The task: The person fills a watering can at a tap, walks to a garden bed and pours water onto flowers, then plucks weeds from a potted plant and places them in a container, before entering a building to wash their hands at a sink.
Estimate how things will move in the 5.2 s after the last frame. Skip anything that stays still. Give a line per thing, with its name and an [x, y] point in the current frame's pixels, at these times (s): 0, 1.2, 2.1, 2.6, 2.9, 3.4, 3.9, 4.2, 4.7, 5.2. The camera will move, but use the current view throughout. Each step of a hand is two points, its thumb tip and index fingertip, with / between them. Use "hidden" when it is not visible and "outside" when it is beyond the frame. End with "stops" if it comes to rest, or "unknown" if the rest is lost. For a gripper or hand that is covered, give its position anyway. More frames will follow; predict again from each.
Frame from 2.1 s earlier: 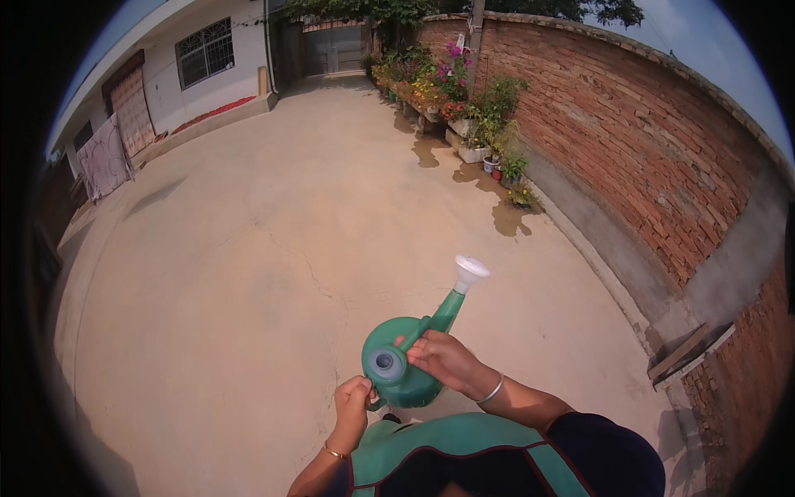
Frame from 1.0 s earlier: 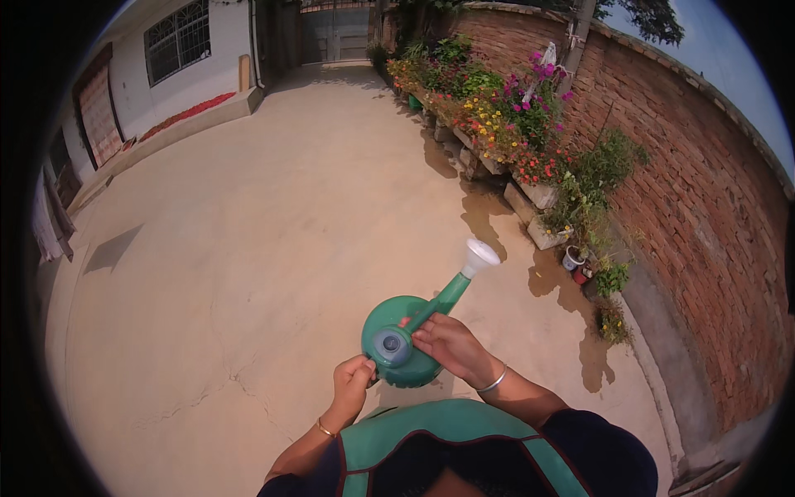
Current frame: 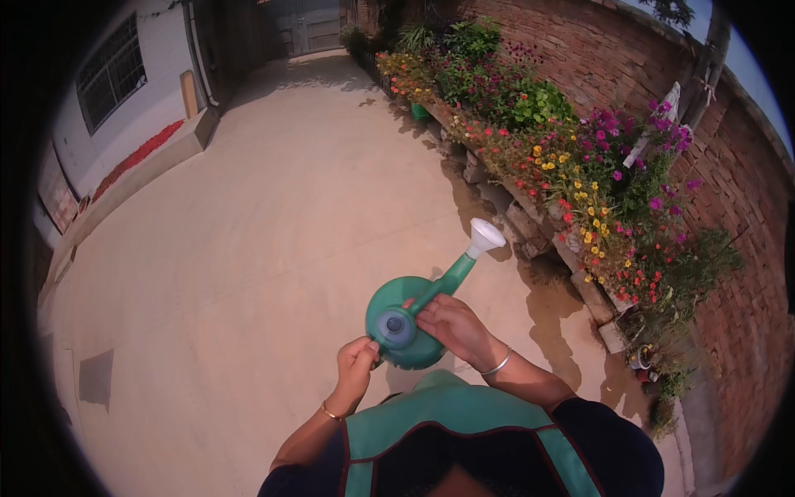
green watering can: [407, 321] [348, 79] [364, 79] [381, 107] [412, 109] hidden hidden hidden hidden hidden
left hand: [373, 348]/[375, 363] [335, 84]/[335, 87] [355, 81]/[354, 83] [374, 108]/[374, 110] [387, 113]/[388, 114] [387, 119]/[388, 120] [384, 108]/[385, 109] [383, 80]/[385, 82] [386, 48]/[391, 48] [400, 62]/[402, 64]
right hand: [429, 312]/[412, 299] [351, 75]/[349, 76] [365, 77]/[365, 78] [384, 108]/[384, 109] [391, 114]/[393, 115] [387, 119]/[389, 121] [381, 109]/[384, 111] [380, 78]/[384, 80] [384, 51]/[390, 47] [378, 69]/[383, 69]

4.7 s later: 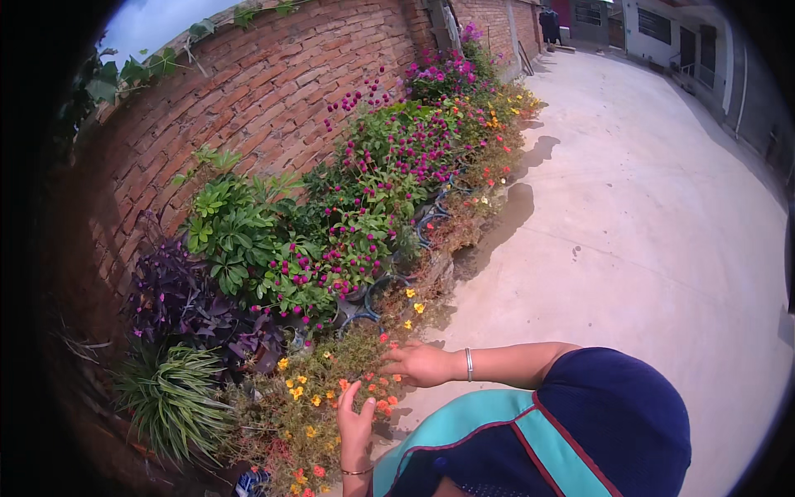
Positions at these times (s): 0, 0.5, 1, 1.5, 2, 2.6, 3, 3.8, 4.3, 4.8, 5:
left hand: [368, 400]/[357, 384] [505, 231]/[507, 228] [590, 136]/[593, 135] [563, 99]/[563, 99] [595, 77]/[596, 76] [579, 47]/[580, 47] [588, 31]/[589, 32] [582, 31]/[582, 31] [575, 46]/[576, 47] [580, 42]/[580, 43] [581, 43]/[582, 43]
right hand: [405, 381]/[380, 369] [568, 244]/[561, 236] [609, 188]/[605, 190] unknown

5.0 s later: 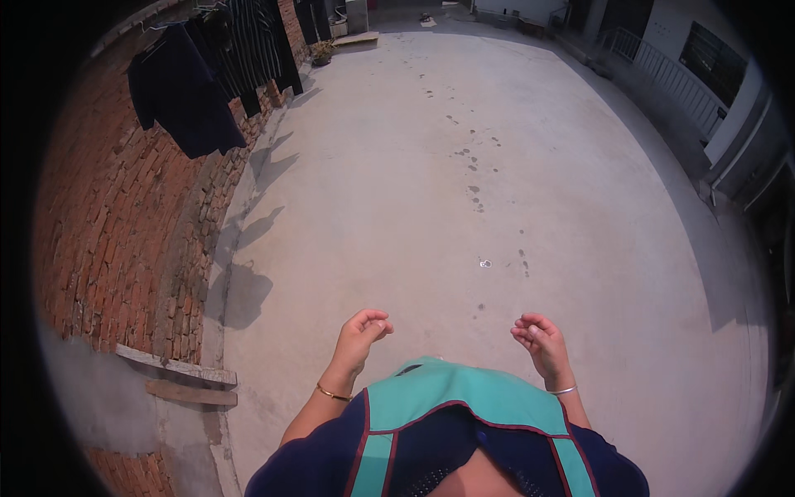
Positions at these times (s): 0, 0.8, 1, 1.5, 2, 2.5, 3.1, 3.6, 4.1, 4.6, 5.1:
left hand: [379, 322]/[384, 316] [393, 71]/[395, 72] [389, 65]/[390, 65] [376, 38]/[376, 39] [394, 22]/[395, 22] [394, 14]/[395, 14] [377, 18]/[377, 19] [358, 15]/[358, 16] [340, 37]/[340, 38] [330, 56]/[328, 57] [325, 61]/[323, 61]
right hand: [533, 325]/[526, 316] [463, 79]/[461, 80] [447, 57]/[445, 59] [417, 30]/[415, 32] [422, 16]/[420, 17] [416, 12]/[415, 13] [395, 7]/[393, 8] [365, 10]/[364, 11] [342, 27]/[341, 28] [331, 41]/[330, 41] [330, 43]/[328, 43]

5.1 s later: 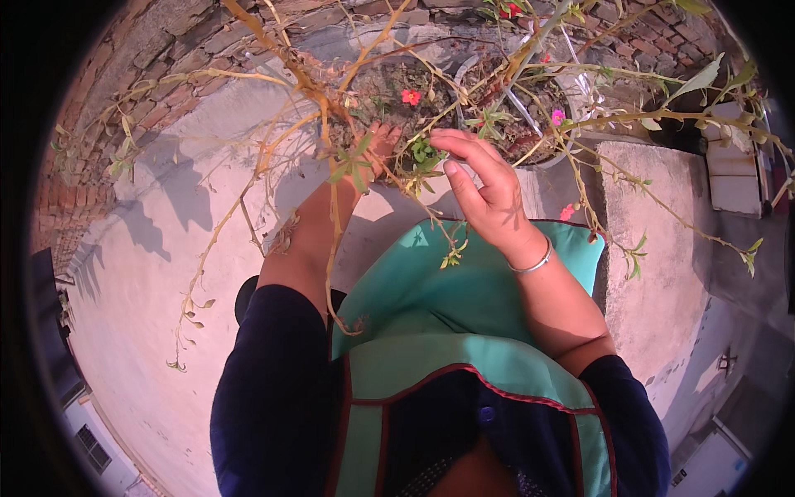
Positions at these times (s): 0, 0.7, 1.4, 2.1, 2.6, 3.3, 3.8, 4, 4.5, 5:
bunch of green weeds: hidden hidden hidden [429, 154] [419, 157] [390, 185] [379, 201] [374, 198] hidden hidden
left hand: [397, 146]/[405, 126] [389, 141]/[390, 127] [385, 125]/[383, 119] [381, 179]/[384, 164] [392, 165]/[391, 154] [376, 187]/[382, 181] [366, 200]/[378, 187] [361, 202]/[373, 191] [373, 143]/[371, 141] [381, 140]/[380, 134]
right hand: [453, 166]/[439, 142] [419, 148]/[409, 129] [453, 154]/[446, 138] [444, 150]/[438, 142] [440, 148]/[448, 137] [421, 135]/[413, 125] [353, 160]/[349, 152] [357, 157]/[356, 153] [395, 114]/[397, 111] [386, 120]/[388, 115]

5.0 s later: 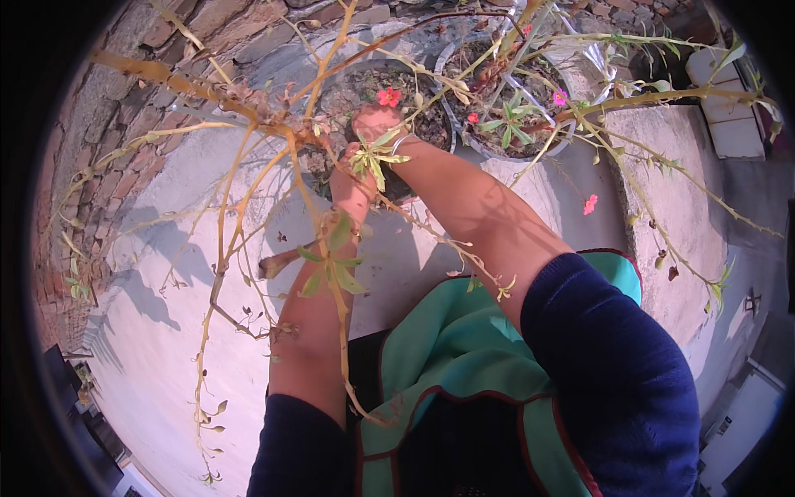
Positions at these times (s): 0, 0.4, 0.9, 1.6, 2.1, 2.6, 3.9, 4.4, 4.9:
bunch of green weeds: hidden hidden [410, 235] hidden hidden [539, 153] [530, 141] [577, 155] outside
left hand: [364, 161]/[360, 155] [358, 187]/[358, 180] [395, 230]/[402, 222] [515, 205]/[522, 195] [579, 149]/[581, 141] [542, 125]/[524, 108] [537, 133]/[517, 111] [566, 148]/[563, 139] [667, 488]/[683, 449]
right hand: [364, 137]/[365, 131] [360, 164]/[355, 155] [404, 238]/[399, 228] [522, 228]/[514, 189] [616, 151]/[612, 137] [541, 117]/[540, 114] [510, 59]/[505, 59] [594, 155]/[590, 147] outside/[667, 496]

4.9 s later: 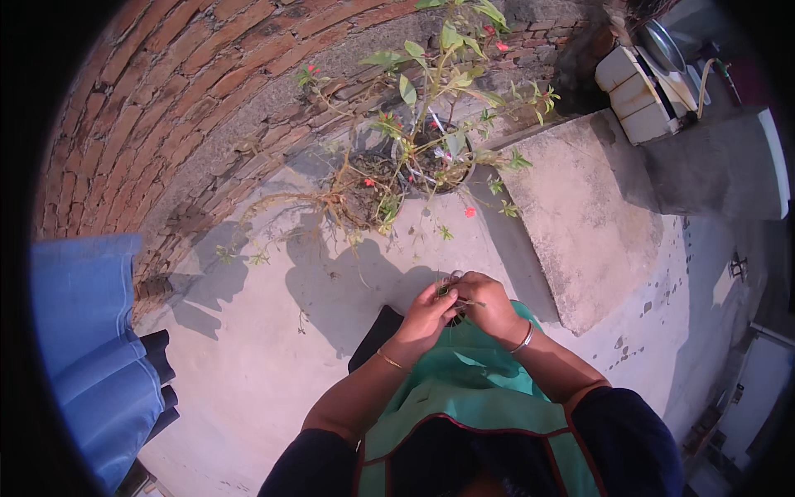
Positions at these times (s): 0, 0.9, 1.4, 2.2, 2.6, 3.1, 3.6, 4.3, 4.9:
bunch of green weeds: [452, 302] outside outside outside outside outside outside outside [150, 487]
left hand: [454, 294]/[461, 282] outside outside outside outside outside outside outside [151, 488]/[150, 488]
right hand: [457, 303]/[456, 298] outside outside outside outside [156, 493]/[157, 493] [152, 488]/[152, 489] [147, 487]/[147, 489] [138, 472]/[137, 472]

